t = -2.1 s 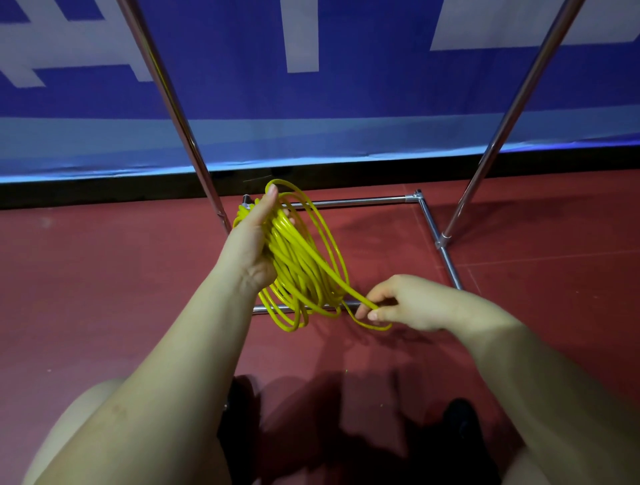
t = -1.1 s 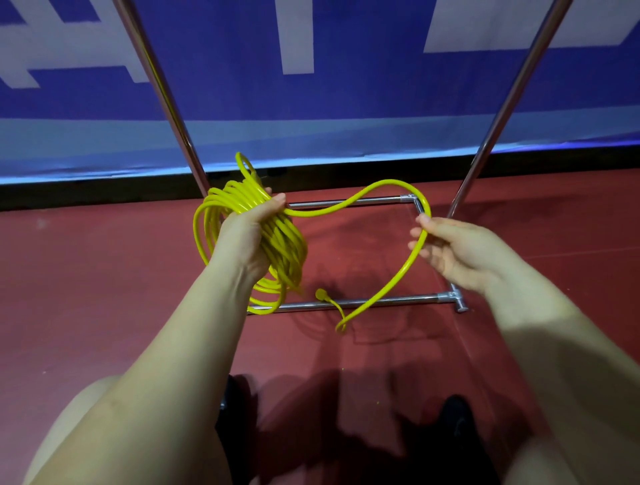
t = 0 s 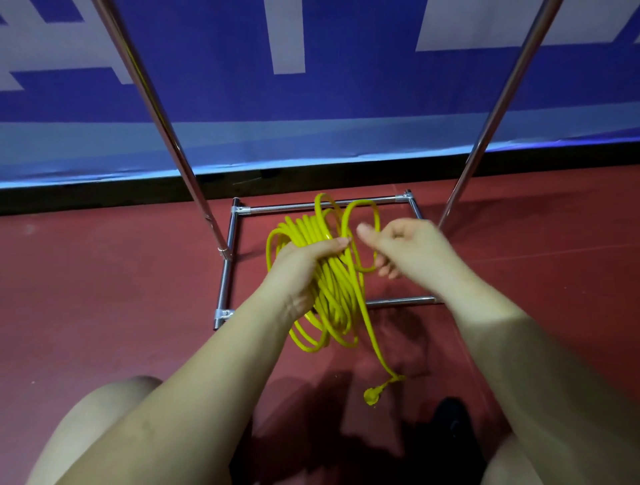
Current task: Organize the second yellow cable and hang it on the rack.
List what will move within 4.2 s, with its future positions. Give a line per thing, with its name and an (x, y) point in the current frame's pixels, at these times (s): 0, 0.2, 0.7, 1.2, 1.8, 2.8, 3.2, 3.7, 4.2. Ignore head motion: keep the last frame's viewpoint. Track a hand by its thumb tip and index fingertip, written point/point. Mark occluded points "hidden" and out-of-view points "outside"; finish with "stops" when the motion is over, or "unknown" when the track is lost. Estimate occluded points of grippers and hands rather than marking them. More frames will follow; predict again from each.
coiled yellow extension cable: (325, 275) (311, 271) (282, 266) (304, 272) (327, 281) (290, 266) (294, 271) (342, 341) (342, 372)
left hand: (353, 246)/(352, 243) (325, 229)/(328, 228) (280, 204)/(283, 213) (322, 230)/(324, 238) (359, 262)/(356, 255) (274, 204)/(277, 208) (289, 211)/(293, 217) (343, 319)/(341, 321) (321, 336)/(339, 345)
right hand: (355, 227)/(373, 250) (335, 292)/(351, 287) (359, 256)/(353, 241) (368, 233)/(366, 231) (365, 224)/(355, 207) (385, 291)/(373, 294) (370, 264)/(353, 242) (337, 253)/(331, 259) (360, 351)/(350, 313)

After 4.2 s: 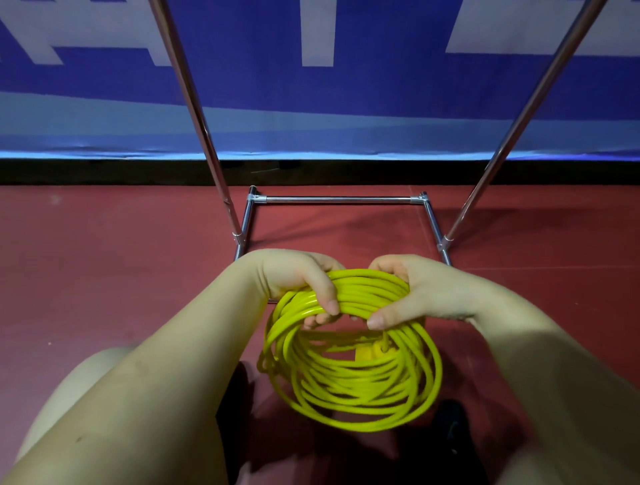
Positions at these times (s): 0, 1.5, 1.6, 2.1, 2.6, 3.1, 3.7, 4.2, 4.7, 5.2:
coiled yellow extension cable: (352, 350) (400, 280) (409, 272) (617, 169) outside hidden outside outside outside outside
left hand: (335, 314)/(351, 324) (313, 251)/(322, 193) (313, 236)/(326, 190) unknown
right hand: (371, 331)/(362, 298) (527, 227)/(442, 172) (556, 205)/(464, 151) unknown

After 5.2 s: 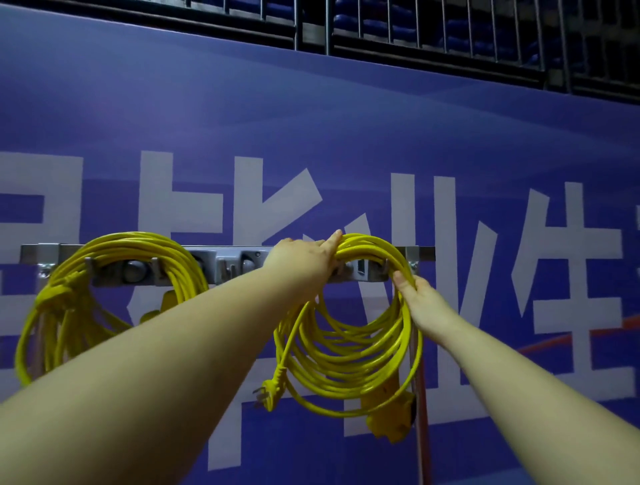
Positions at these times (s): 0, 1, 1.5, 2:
left hand: (336, 257)/(341, 217) (343, 245)/(341, 237) (342, 253)/(345, 222) (335, 264)/(338, 230)
right hand: (394, 266)/(395, 274) (388, 232)/(381, 234) (401, 246)/(394, 248) (388, 263)/(399, 245)

